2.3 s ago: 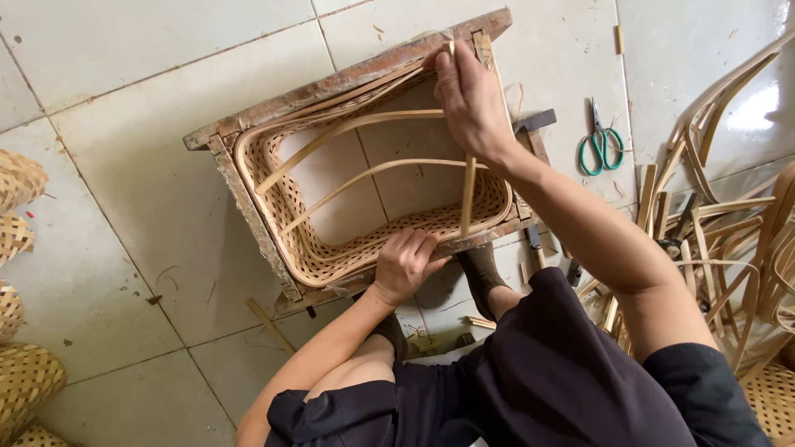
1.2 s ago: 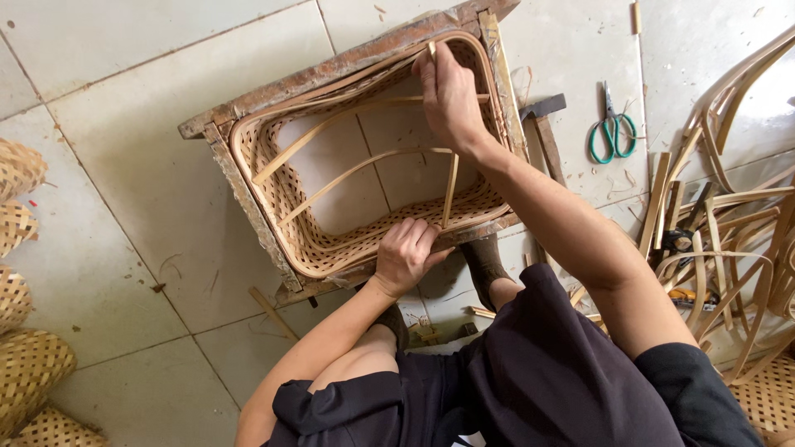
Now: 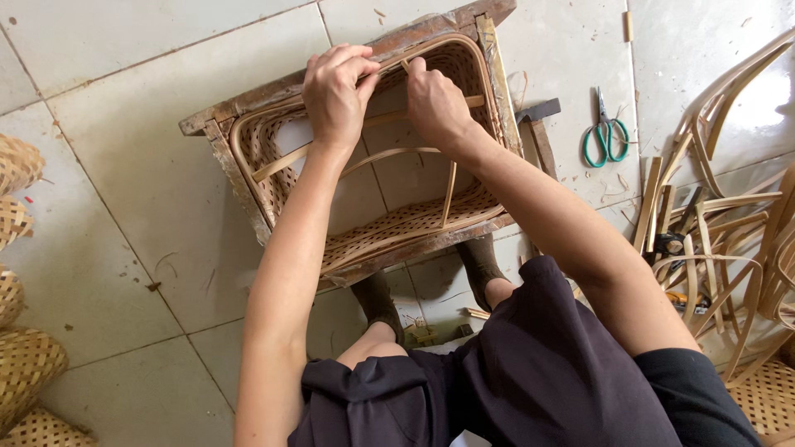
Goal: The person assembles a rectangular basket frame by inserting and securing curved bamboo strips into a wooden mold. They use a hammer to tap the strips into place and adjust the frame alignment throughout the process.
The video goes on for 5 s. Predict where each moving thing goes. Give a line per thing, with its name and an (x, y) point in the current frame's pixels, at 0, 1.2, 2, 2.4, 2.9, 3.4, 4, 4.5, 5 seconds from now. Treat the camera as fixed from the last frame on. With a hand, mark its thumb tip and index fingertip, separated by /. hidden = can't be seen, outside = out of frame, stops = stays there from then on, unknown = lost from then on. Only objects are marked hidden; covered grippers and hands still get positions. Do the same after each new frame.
curved bamboo strip: (451, 174) (470, 126) stops
curved bamboo strip: hidden (658, 199) (421, 166) (422, 175) (421, 173) (421, 172) (423, 162) (430, 142) (430, 142)
curved bamboo strip: hidden hidden hidden hidden hidden hidden hidden (747, 99) (754, 60)
left hand: (374, 71)/(373, 72) (423, 249)/(412, 226) (424, 253)/(399, 240) (400, 191)/(382, 173) (359, 83)/(354, 69) (360, 72)/(356, 71) (350, 93)/(363, 87) (331, 106)/(332, 95) (332, 96)/(332, 87)
right hand: (424, 80)/(424, 83) (679, 134)/(697, 133) (403, 65)/(397, 68) (404, 77)/(405, 82) (393, 89)/(401, 89) (394, 101)/(395, 92) (405, 107)/(401, 73) (731, 139)/(743, 138) (720, 121)/(729, 125)

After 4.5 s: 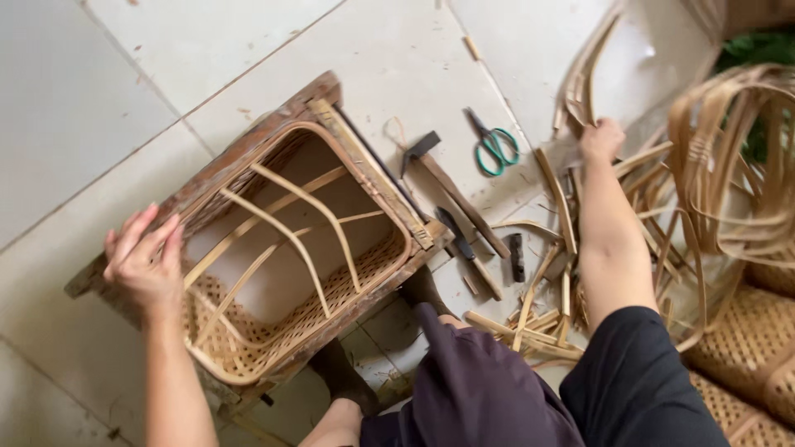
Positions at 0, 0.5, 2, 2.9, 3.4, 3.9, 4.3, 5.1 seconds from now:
curved bamboo strip: (589, 81) (577, 49) (282, 268) (260, 257) stops
left hand: (179, 230)/(174, 222) (174, 224)/(168, 218) (182, 202)/(174, 206) (303, 356)/(276, 339) (307, 357)/(268, 342) (304, 353)/(281, 340) (306, 347)/(251, 343) (279, 377)/(236, 357)
right hand: (589, 120)/(599, 115) (571, 108)/(581, 109) (202, 211)/(212, 209) (311, 321)/(286, 306) (333, 331)/(297, 322) (336, 328)/(305, 317) (332, 328)/(296, 314) (357, 330)/(358, 323)

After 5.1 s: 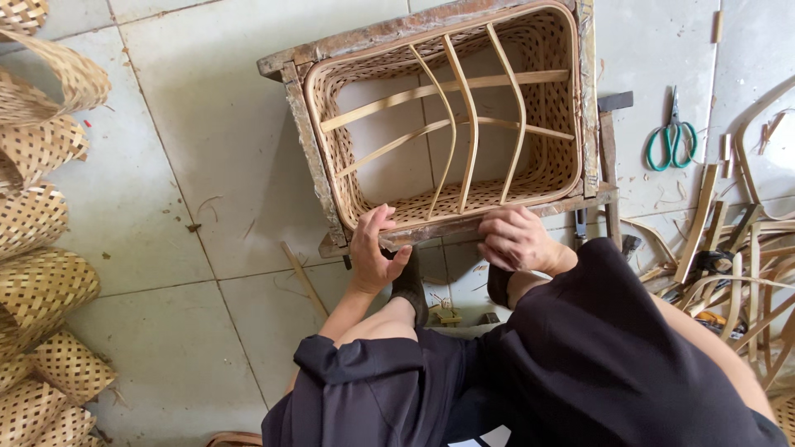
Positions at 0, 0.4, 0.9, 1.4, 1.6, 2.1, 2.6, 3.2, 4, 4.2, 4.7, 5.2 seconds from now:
wooden mold with woven basket: (441, 122) (442, 116) (451, 69) (425, 19) (430, 16) (444, 27) (405, 34) outside (430, 100) (439, 103) (433, 99) (433, 99)
curved bamboo strip: (520, 109) (520, 109) (511, 23) outside outside outside outside outside (494, 77) (497, 71) (493, 65) (493, 65)
curved bamboo strip: (473, 122) (473, 122) (466, 52) outside outside (452, 0) (421, 8) outside (451, 104) (454, 97) (451, 88) (451, 88)
curved bamboo strip: (452, 127) (452, 127) (444, 64) (435, 24) (434, 26) (447, 31) (410, 37) outside (428, 114) (434, 110) (430, 100) (430, 100)
curved bamboo strip: (697, 223) (697, 223) (697, 223) (697, 223) (697, 223) (697, 223) (697, 223) (712, 189) (683, 183) (694, 177) (414, 134) (413, 146)
left hand: (409, 246)/(382, 208) (364, 123)/(333, 71) (320, 58)/(295, 23) (350, 126)/(326, 133) (302, 74)/(305, 31) (333, 48)/outside (491, 168)/(469, 110) (421, 142)/(400, 113) (432, 238)/(427, 202) (364, 105)/(351, 76) (330, 56)/(328, 50) (330, 57)/(325, 51)
right hand: (480, 246)/(486, 240) (495, 255)/(493, 249) (511, 167)/(504, 150) (568, 58)/(569, 27) (572, 55)/(568, 37) (520, 215)/(550, 150) (477, 244)/(478, 189) (692, 189)/(710, 188) (661, 175)/(660, 170) (676, 69)/(678, 50) (361, 32)/(366, 29) (355, 54)/(368, 55)

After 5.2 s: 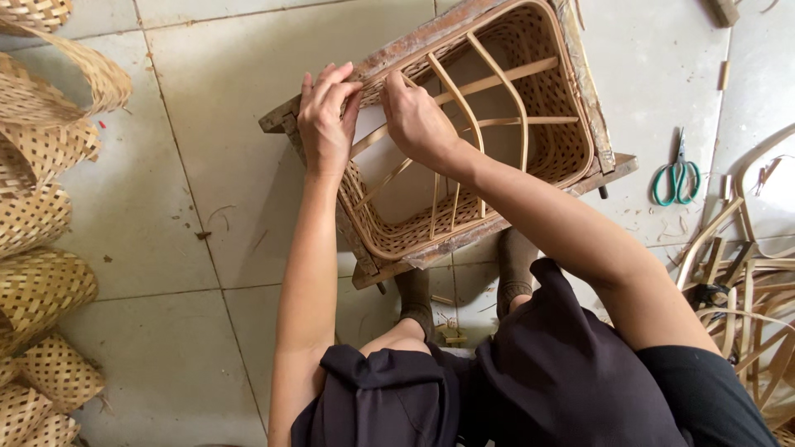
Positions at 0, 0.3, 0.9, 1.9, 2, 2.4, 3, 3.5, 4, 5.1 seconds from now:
wooden mold with woven basket: (453, 134) (453, 134) (453, 134) (453, 134) (453, 134) (453, 134) (459, 137) (441, 133) (430, 134) (431, 142)
wooden-handled hammer: (722, 10) (722, 10) (722, 10) outside (571, 29) (569, 30) (619, 135) (560, 232) (486, 262) (365, 182)
curved bamboo strip: (436, 186) (437, 184) (423, 154) stops
left hand: (359, 93)/(355, 89) (359, 95)/(355, 91) (370, 104)/(390, 81) (367, 95)/(382, 76) (366, 92)/(380, 75) (368, 89)/(380, 79) (354, 158)/(312, 125) (370, 245)/(341, 212) (354, 244)/(329, 218) (355, 237)/(331, 212)
right hand: (384, 93)/(397, 95) (389, 107)/(395, 104) (558, 38)/(529, 1) (644, 57)/(653, 31) (601, 75)/(608, 33) (598, 70)/(604, 30) (635, 190)/(651, 156) (591, 268)/(597, 239) (534, 273)/(520, 251) (414, 199)/(383, 175)

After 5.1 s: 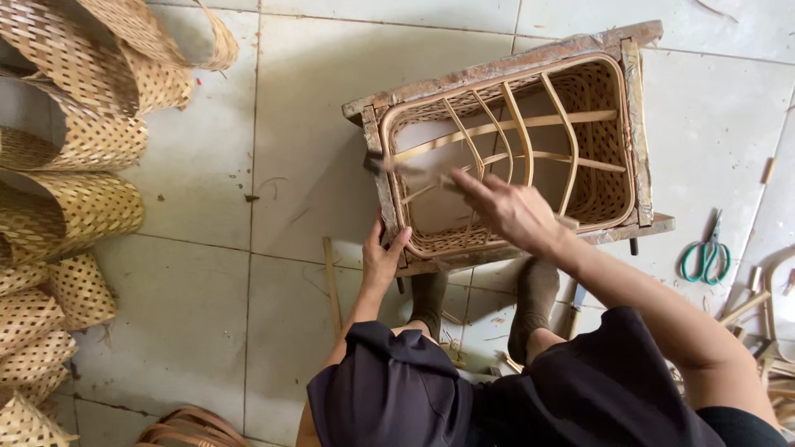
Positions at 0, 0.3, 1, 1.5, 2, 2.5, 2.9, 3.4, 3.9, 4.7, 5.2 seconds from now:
wooden mold with woven basket: (503, 155) (509, 158) (489, 93) (482, 69) outside outside stops
wooden-handled hammer: (435, 179) (476, 122) (666, 251) (615, 257) (615, 249) (741, 222) outside outside outside outside (783, 245)
curved bamboo strip: (573, 143) (573, 143) (549, 99) (533, 84) outside outside stops
curved bamboo strip: (528, 149) (528, 149) (513, 90) (501, 71) outside outside stops
curved bamboo strip: (508, 151) (508, 151) (488, 85) (479, 63) outside outside stops
curved bamboo strip: (478, 159) (478, 159) (464, 77) (458, 50) outside outside stops
left hand: (409, 230)/(389, 206) (423, 232)/(394, 202) (465, 159)/(496, 138) (579, 210)/(560, 189) outside (552, 55)/(579, 35) (616, 48)/outside (608, 62)/outside (612, 53)/outside outside (667, 135)/(702, 100)
right hand: (475, 204)/(455, 174) (513, 154)/(504, 116) (649, 294)/(660, 279) (602, 294)/(611, 280) (604, 278)/(616, 265) (708, 256)/(733, 242) outside outside outside (773, 149)/(754, 163) (682, 271)/(672, 271)

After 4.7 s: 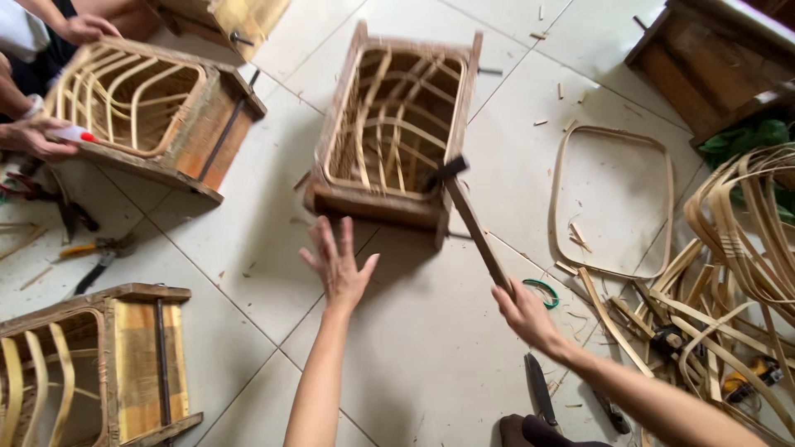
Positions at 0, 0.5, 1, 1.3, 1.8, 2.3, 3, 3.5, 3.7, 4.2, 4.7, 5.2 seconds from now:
dark wooden mold with braced basket: (395, 130) (466, 269) (424, 398) (424, 420) outside outside outside outside outside outside stops
wooden-handled hammer: (475, 230) (594, 297) (636, 329) (600, 304) stops
bunch of bamboo brace strips: (391, 139) (444, 263) (419, 416) (424, 410) (389, 419) (404, 423) outside outside outside (437, 445) (428, 440) (397, 385)
left hand: (375, 259)/(342, 223) (439, 357)/(423, 330) outside outside outside outside outside outside outside outside outside outside
right hand: (495, 290)/(503, 298) (589, 378)/(587, 379) (616, 413)/(630, 387) outside/(581, 428) outside outside outside outside outside outside outside outside

